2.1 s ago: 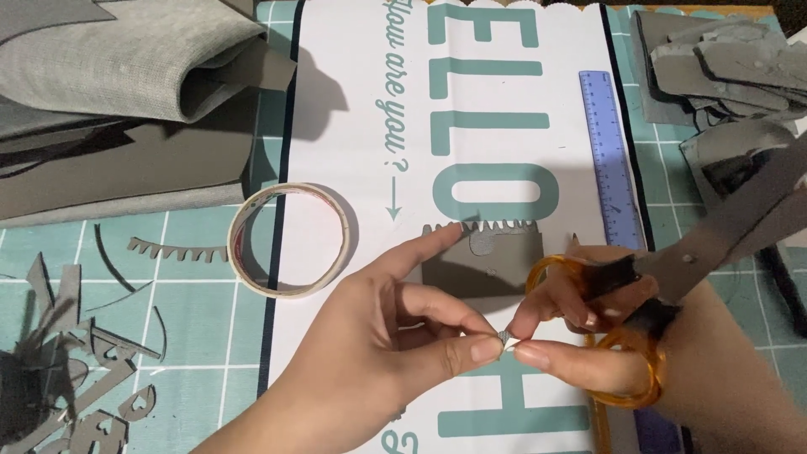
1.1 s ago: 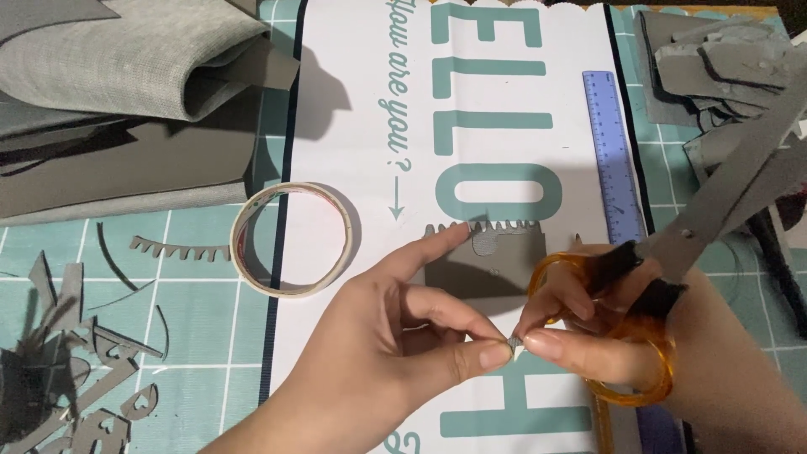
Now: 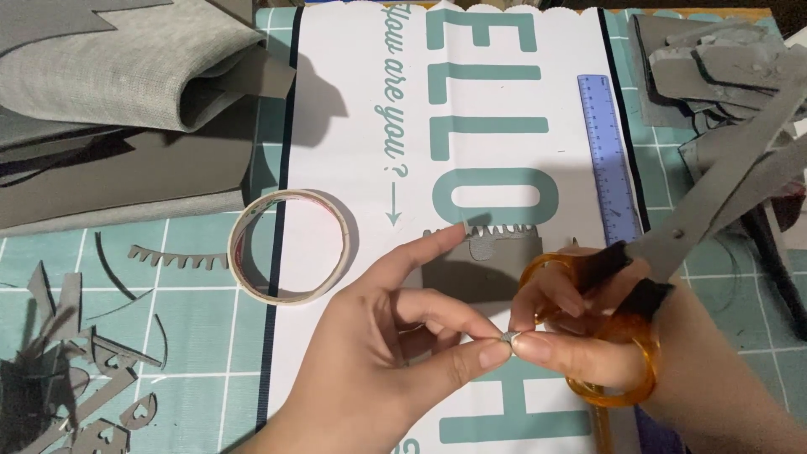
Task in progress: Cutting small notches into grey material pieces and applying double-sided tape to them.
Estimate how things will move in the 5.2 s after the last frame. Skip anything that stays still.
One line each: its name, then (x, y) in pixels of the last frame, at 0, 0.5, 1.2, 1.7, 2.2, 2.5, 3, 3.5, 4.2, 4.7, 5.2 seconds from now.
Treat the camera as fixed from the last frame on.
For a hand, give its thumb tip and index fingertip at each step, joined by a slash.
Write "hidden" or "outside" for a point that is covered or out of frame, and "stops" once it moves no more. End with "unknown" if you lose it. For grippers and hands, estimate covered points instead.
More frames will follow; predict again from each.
orange-handled scissors: (666, 247) (645, 237) (656, 234) (688, 244) (679, 257) (663, 257) (544, 311) (498, 344) (508, 340) (504, 331) (506, 333)
tiny grey cut-out piece: (508, 338) (511, 345) (509, 333) (510, 335) (509, 329) (509, 329) (477, 297) (454, 304) (481, 320) (473, 323) (474, 324)
left hand: (504, 346)/(469, 235) (502, 353)/(469, 224) (498, 332)/(455, 205) (504, 340)/(458, 215) (501, 334)/(456, 213) (503, 348)/(479, 219) (468, 300)/(395, 163) (470, 317)/(358, 159) (486, 328)/(380, 162) (466, 326)/(356, 151) (476, 330)/(356, 152)
right hand: (515, 331)/(580, 329) (518, 343)/(577, 340) (516, 332)/(578, 332) (529, 326)/(562, 318) (543, 321)/(554, 304) (608, 275)/(579, 313) (481, 383)/(506, 351) (452, 401)/(487, 346) (462, 387)/(486, 340) (486, 374)/(540, 343) (487, 373)/(540, 346)

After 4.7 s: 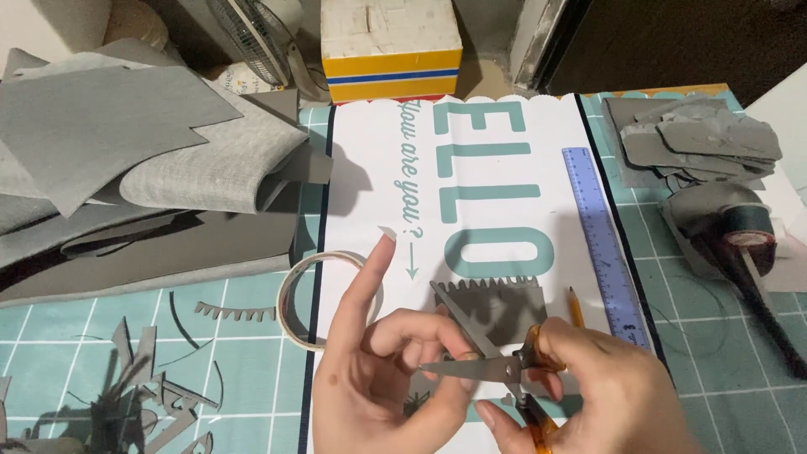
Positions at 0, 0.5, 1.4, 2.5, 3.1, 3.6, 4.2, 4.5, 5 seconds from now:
orange-handled scissors: (509, 371) (510, 372) (543, 369) (511, 367) (509, 368) (509, 368) (641, 307) (615, 328) (614, 291)
tiny grey cut-out piece: (477, 358) (477, 358) (475, 347) (474, 349) (473, 351) (475, 350) (494, 346) (512, 370) (518, 368)
left hand: (471, 361)/(388, 235) (478, 363)/(388, 236) (475, 351)/(382, 240) (475, 352)/(383, 237) (474, 354)/(380, 235) (475, 354)/(382, 237) (489, 350)/(415, 247) (509, 364)/(455, 261) (511, 375)/(462, 266)
right hand: (496, 409)/(540, 381) (496, 408)/(539, 383) (498, 391)/(526, 379) (492, 393)/(560, 393) (493, 404)/(546, 391) (494, 398)/(553, 390) (533, 355)/(553, 385) (523, 380)/(524, 374) (531, 361)/(539, 363)

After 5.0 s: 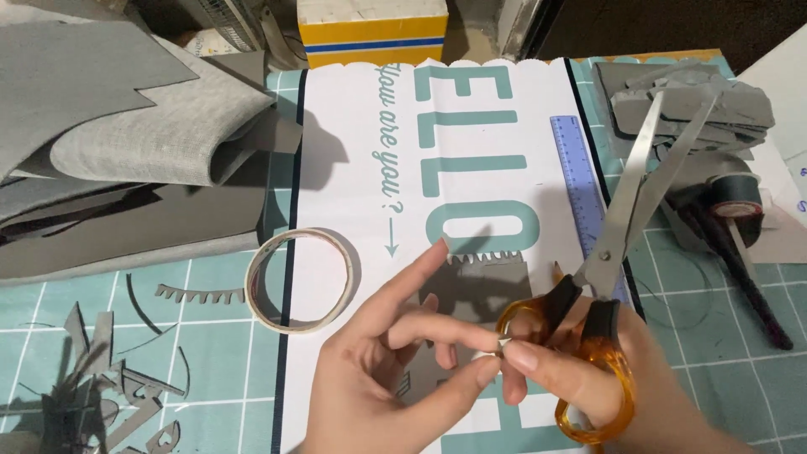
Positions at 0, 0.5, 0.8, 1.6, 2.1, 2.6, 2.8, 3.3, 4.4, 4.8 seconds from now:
orange-handled scissors: (601, 265) (598, 319) (601, 329) (572, 322) (578, 316) (578, 327) (577, 337) (593, 337) (584, 251) (585, 253)
tiny grey cut-out piece: (499, 348) (485, 332) (484, 332) (480, 336) (485, 342) (488, 340) (488, 342) (487, 342) (501, 344) (501, 345)
left hand: (491, 357)/(440, 240) (472, 340)/(417, 245) (472, 343)/(417, 243) (469, 353)/(413, 237) (472, 352)/(413, 235) (474, 351)/(417, 236) (483, 357)/(420, 236) (472, 356)/(415, 230) (478, 338)/(477, 291) (481, 345)/(489, 288)
right hand: (514, 340)/(522, 341) (508, 340)/(522, 335) (503, 343)/(511, 329) (497, 351)/(509, 347) (500, 351)/(509, 347) (503, 352)/(518, 343) (507, 348)/(520, 334) (509, 349)/(514, 357) (511, 343)/(550, 382) (512, 345)/(545, 375)

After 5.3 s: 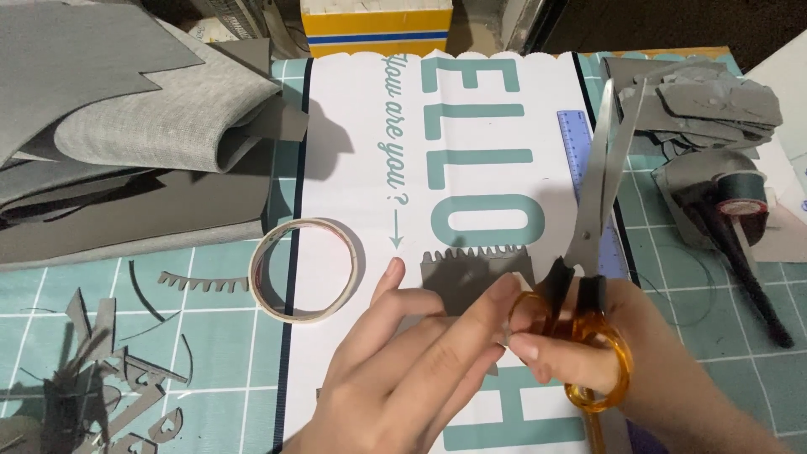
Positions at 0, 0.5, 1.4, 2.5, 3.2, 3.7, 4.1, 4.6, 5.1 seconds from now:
orange-handled scissors: (585, 247) (586, 232) (510, 230) (497, 233) (493, 232) (487, 236) (494, 231) (541, 232) (527, 225)
tiny grey cut-out piece: (503, 340) (494, 321) (486, 292) (474, 291) (473, 288) (473, 291) (474, 290) (479, 280) hidden
left hand: (489, 337)/(499, 278) (483, 327)/(474, 253) (467, 295)/(474, 219) (445, 297)/(470, 232) (442, 298)/(473, 244) (437, 300)/(478, 250) (441, 298)/(473, 241) (470, 287)/(459, 212) (461, 281)/(496, 236)
right hand: (513, 338)/(522, 341) (519, 307)/(513, 313) (502, 271)/(522, 255) (494, 283)/(512, 263) (493, 284)/(515, 262) (489, 287)/(510, 262) (492, 284)/(512, 265) (503, 272)/(526, 257) (501, 277)/(520, 262)

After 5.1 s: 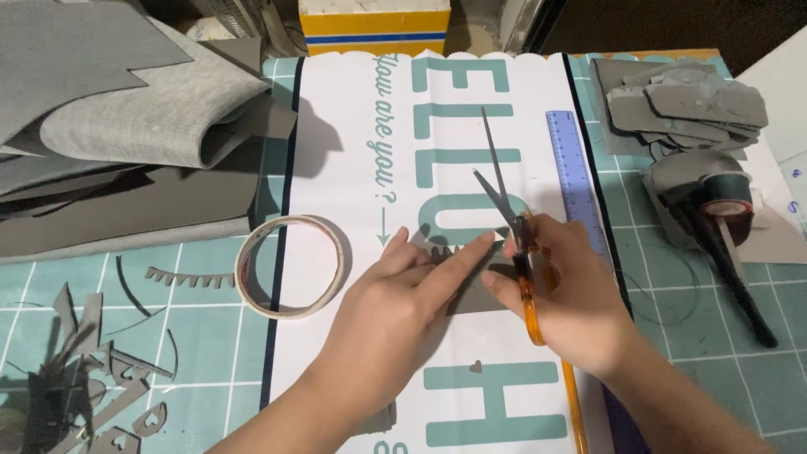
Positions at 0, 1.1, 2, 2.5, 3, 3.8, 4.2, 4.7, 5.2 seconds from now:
orange-handled scissors: (516, 227) (612, 247) (600, 316) (608, 304) (613, 302) (589, 313) (649, 273) (667, 249) (669, 237)
left hand: (448, 283)/(483, 238) (470, 292)/(427, 197) (467, 299)/(422, 190) (474, 302)/(427, 191) (474, 299)/(423, 191) (478, 306)/(439, 202) (476, 298)/(448, 225) (489, 323)/(502, 308) (509, 348)/(514, 335)
right hand: (490, 279)/(509, 264) (508, 294)/(533, 283) (493, 290)/(529, 308) (516, 283)/(544, 290) (560, 246)/(551, 275) (514, 314)/(540, 300) (549, 286)/(591, 290) (594, 274)/(613, 278) (546, 307)/(580, 287)

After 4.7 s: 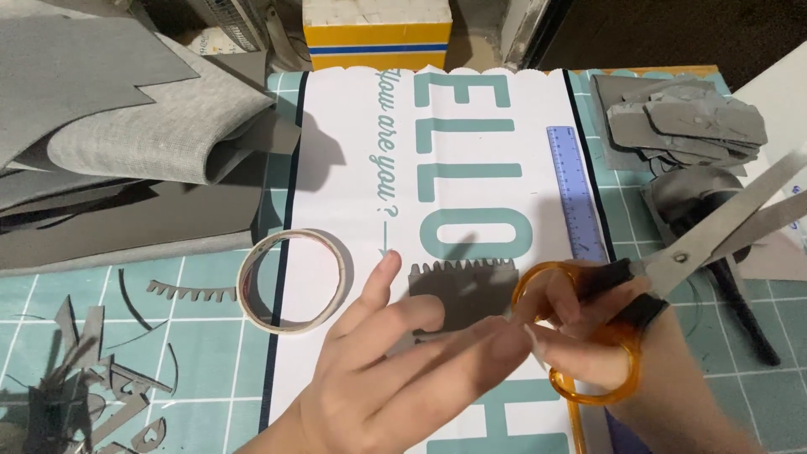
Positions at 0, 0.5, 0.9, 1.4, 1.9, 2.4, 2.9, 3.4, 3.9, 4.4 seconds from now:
orange-handled scissors: (668, 265) (670, 256) (680, 257) (658, 312) (660, 308) (656, 334) (625, 375) (639, 352) (650, 274) (654, 309)
tiny grey cut-out piece: hidden hidden hidden (495, 310) (490, 301) (493, 305) (484, 304) (477, 307) (494, 315) (497, 315)
left hand: (492, 344)/(505, 330) (511, 369)/(517, 357) (485, 323)/(470, 271) (486, 320)/(427, 211) (478, 308)/(431, 218) (480, 315)/(435, 221) (475, 310)/(424, 218) (471, 316)/(421, 214) (482, 323)/(439, 222) (485, 319)/(446, 225)
right hand: (596, 288)/(615, 293) (548, 323)/(582, 304) (534, 328)/(576, 297) (524, 316)/(582, 319) (642, 305)/(578, 318) (583, 291)/(578, 324) (566, 316)/(559, 348) (537, 314)/(557, 335) (503, 308)/(571, 333) (572, 280)/(573, 324)

